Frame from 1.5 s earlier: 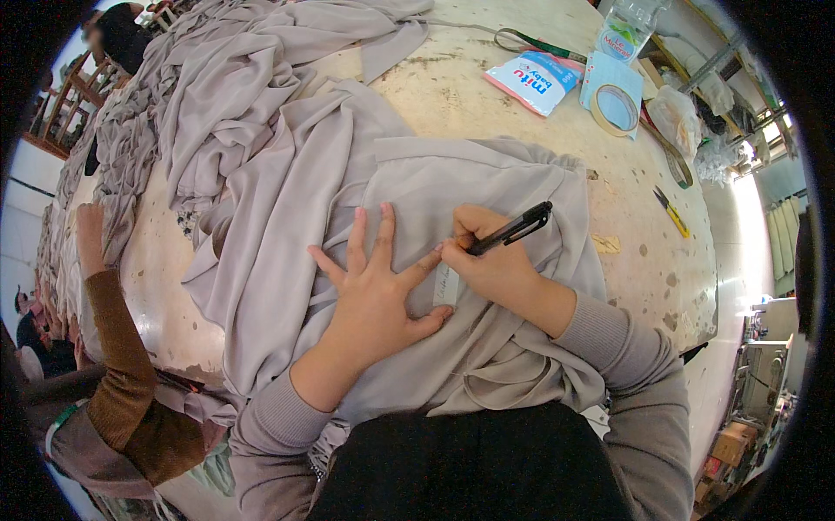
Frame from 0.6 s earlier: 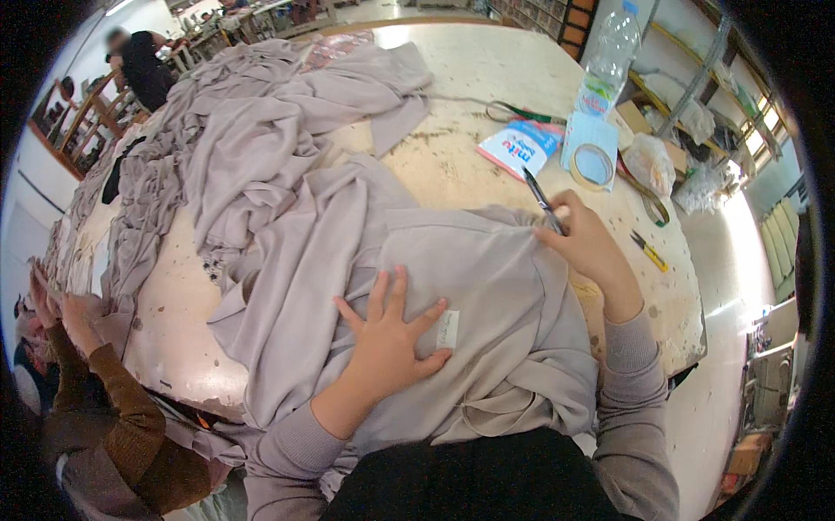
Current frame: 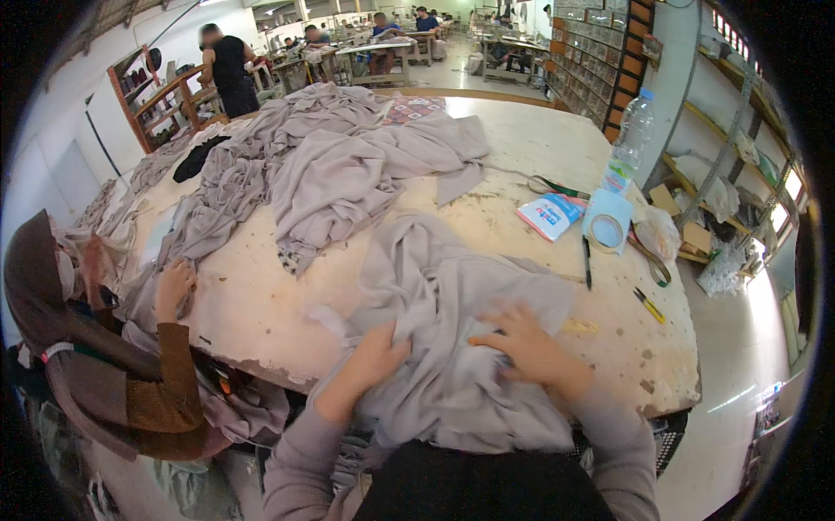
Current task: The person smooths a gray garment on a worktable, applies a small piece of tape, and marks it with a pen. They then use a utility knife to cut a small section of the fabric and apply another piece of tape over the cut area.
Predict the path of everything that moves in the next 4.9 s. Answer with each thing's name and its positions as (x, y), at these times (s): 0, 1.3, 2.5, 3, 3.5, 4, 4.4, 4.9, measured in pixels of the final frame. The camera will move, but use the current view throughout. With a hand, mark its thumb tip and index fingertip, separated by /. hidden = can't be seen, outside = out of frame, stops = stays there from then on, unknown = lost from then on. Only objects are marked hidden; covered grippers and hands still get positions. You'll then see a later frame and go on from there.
gray garment with pink dots: (444, 326) (422, 322) (424, 312) (425, 312) (422, 301) (424, 319) stops
left hand: (398, 339)/(392, 315) (350, 314)/(339, 284) (358, 411)/(358, 389) (495, 301)/(500, 303) (453, 287)/(508, 301) (495, 314)/(507, 318) (409, 378)/(410, 354) (401, 383)/(399, 362)
right hand: (511, 365)/(488, 332) (495, 426)/(479, 418) (454, 357)/(447, 317) (530, 242)/(539, 209) (498, 367)/(485, 350) (520, 387)/(515, 382) (595, 311)/(599, 268) (510, 293)/(511, 284)

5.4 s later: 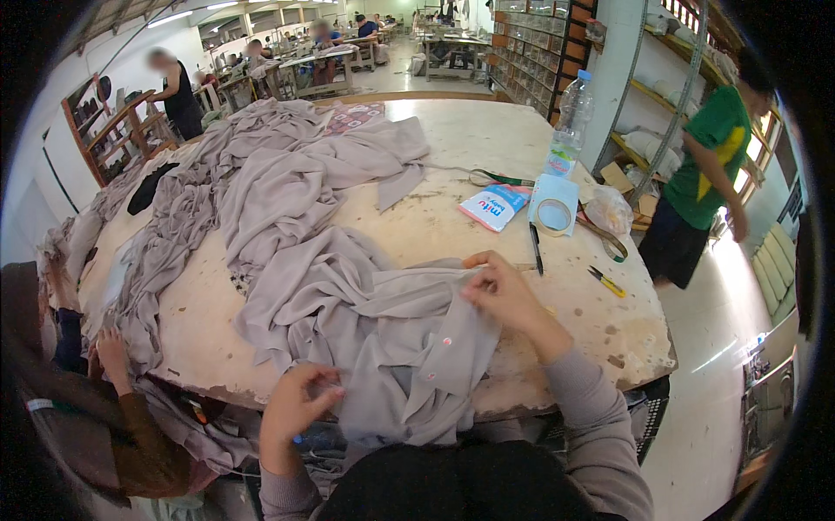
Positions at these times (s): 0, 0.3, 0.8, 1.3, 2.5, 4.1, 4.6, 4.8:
gray garment with pink dots: (372, 326) (383, 333) (705, 343) (645, 419) hidden hidden hidden hidden
gray garment with elastic waistband: (277, 198) (277, 198) (277, 198) (277, 198) (404, 293) (453, 361) (452, 340) (450, 350)
plain gray garment: (373, 150) (373, 150) (373, 150) (373, 150) (373, 150) (343, 166) (373, 190) (406, 207)
left hand: (334, 392)/(326, 370) (306, 332)/(296, 307) (293, 395)/(301, 339) (334, 390)/(332, 354) (470, 396)/(479, 359) (339, 209)/(314, 198) (402, 245)/(405, 248) (388, 216)/(384, 210)
right hand: (468, 293)/(472, 263) (463, 387)/(459, 305) (723, 391)/(763, 346) (672, 401)/(690, 388) (463, 315)/(454, 291) (499, 357)/(479, 340) (503, 352)/(490, 346) (501, 350)/(486, 345)

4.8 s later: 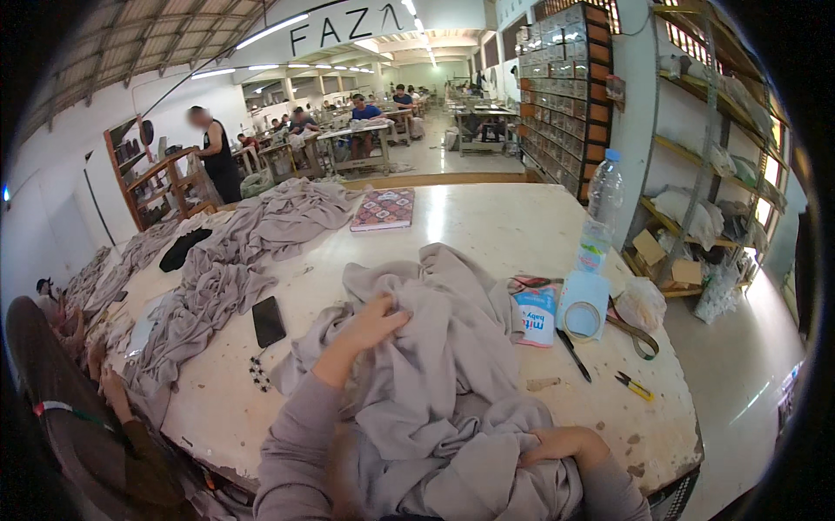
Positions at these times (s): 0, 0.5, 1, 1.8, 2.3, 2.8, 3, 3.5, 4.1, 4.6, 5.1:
gray garment with elastic waistband: (463, 462) (490, 479) (581, 438) (405, 446) (424, 499) (437, 474) (432, 478) (464, 511) (452, 512) (434, 510) outside
plain gray garment: (424, 326) (366, 301) (364, 393) (325, 436) stops
left hand: (408, 328)/(406, 319) (338, 305)/(330, 275) (341, 383)/(338, 340) (276, 426)/(274, 394) (332, 405)/(327, 388) (373, 447)/(375, 427) (254, 377)/(253, 367) (403, 475)/(412, 453) (378, 418)/(381, 414) (376, 455)/(365, 453) (357, 460)/(348, 463)
right hand: (514, 467)/(502, 458) (511, 456)/(500, 443) (677, 356)/(657, 338) (600, 441)/(607, 418) (608, 405)/(609, 393) (547, 446)/(547, 417) (568, 478)/(561, 467) (551, 432)/(548, 419) (562, 451)/(550, 425) (560, 419)/(545, 422) (566, 455)/(572, 461)

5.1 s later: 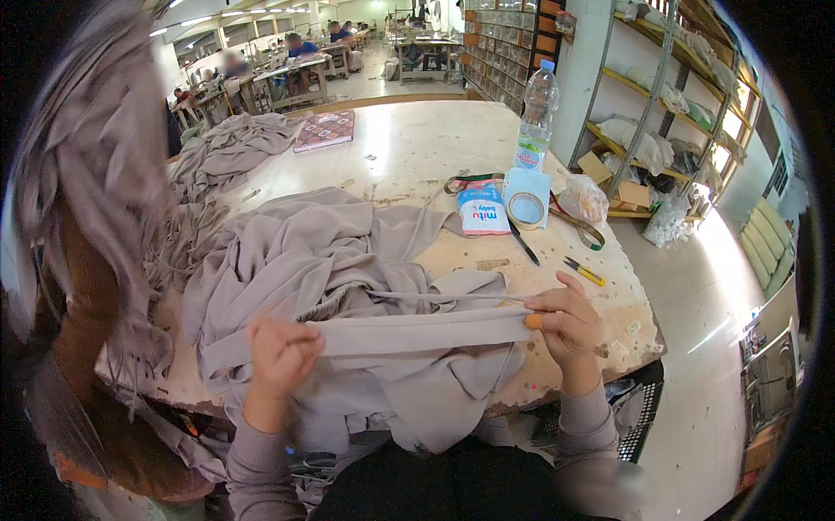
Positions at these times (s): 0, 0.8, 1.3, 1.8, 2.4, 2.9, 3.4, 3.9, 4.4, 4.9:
gray garment with elastic waistband: (417, 365) (416, 362) (418, 348) (389, 271) (469, 262) (436, 320) (440, 314) (421, 317) (424, 317) (439, 329)
plain gray garment: (307, 254) (307, 254) (292, 258) (318, 171) (321, 212) stops
left hand: (322, 344)/(314, 347) (400, 342)/(382, 325) (325, 324)/(304, 298) (320, 216)/(311, 206) (365, 193)/(369, 161) (357, 353)/(354, 326) (348, 283)/(342, 282) (276, 280)/(273, 294) (283, 280)/(271, 297) (342, 294)/(344, 317)
right hand: (526, 317)/(532, 320) (513, 315)/(503, 296) (474, 295)/(476, 288) (418, 289)/(418, 280) (632, 186)/(626, 180) (526, 222)/(519, 226) (563, 230)/(559, 239) (547, 247)/(544, 265) (535, 254)/(532, 275) (565, 231)/(557, 249)

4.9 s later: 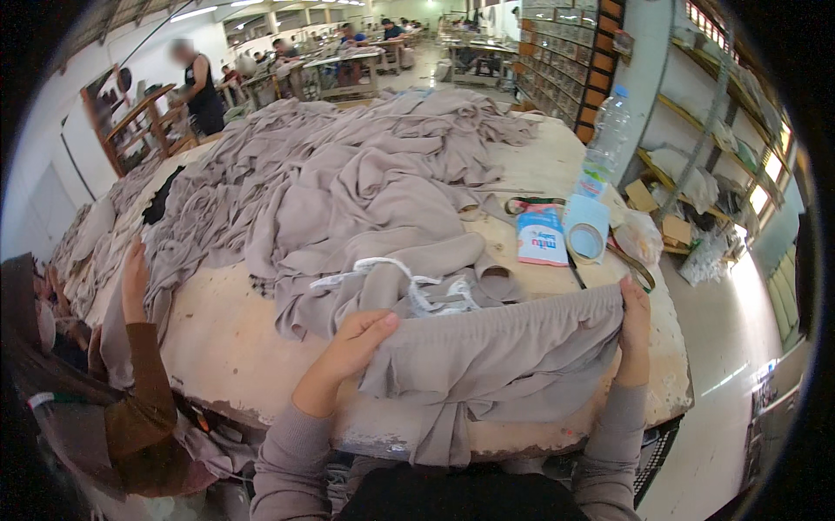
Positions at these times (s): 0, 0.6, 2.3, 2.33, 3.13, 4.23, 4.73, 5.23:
gray garment with elastic waistband: (489, 365) (472, 352) (478, 390) (480, 393) (479, 348) (431, 241) (387, 288) (454, 319)
left hand: (392, 317)/(390, 340) (361, 322)/(353, 322) (446, 379)/(429, 361) (439, 384)/(422, 363) (386, 294)/(369, 295) (189, 117)/(184, 118) (150, 157)/(158, 154) (253, 297)/(249, 294)
right hand: (626, 274)/(615, 292) (603, 304)/(611, 307) (514, 369)/(500, 332) (539, 357)/(527, 325) (580, 291)/(564, 302) (622, 210)/(615, 183) (653, 278)/(651, 278) (571, 380)/(568, 358)

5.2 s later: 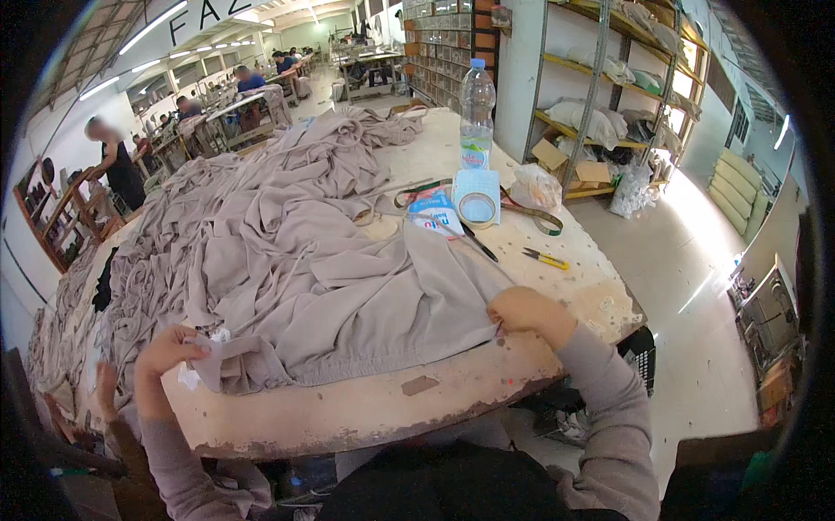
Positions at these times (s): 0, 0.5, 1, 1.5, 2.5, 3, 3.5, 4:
gray garment with elastic waistband: (365, 313) (343, 288) (252, 349) (322, 364) (375, 376) (368, 373) (394, 391) (409, 366)
left hand: (198, 342)/(195, 341) (310, 338)/(314, 324) (203, 258)/(220, 248) (243, 302)/(252, 287) (312, 360)/(308, 352) (363, 394)/(353, 384) (214, 334)/(216, 326) (188, 326)/(195, 331)
right hand: (502, 336)/(493, 317) (332, 324)/(320, 321) (331, 323)/(333, 265) (461, 271)/(470, 267) (464, 288)/(471, 274) (387, 383)/(371, 358) (525, 205)/(525, 198) (538, 223)/(547, 221)

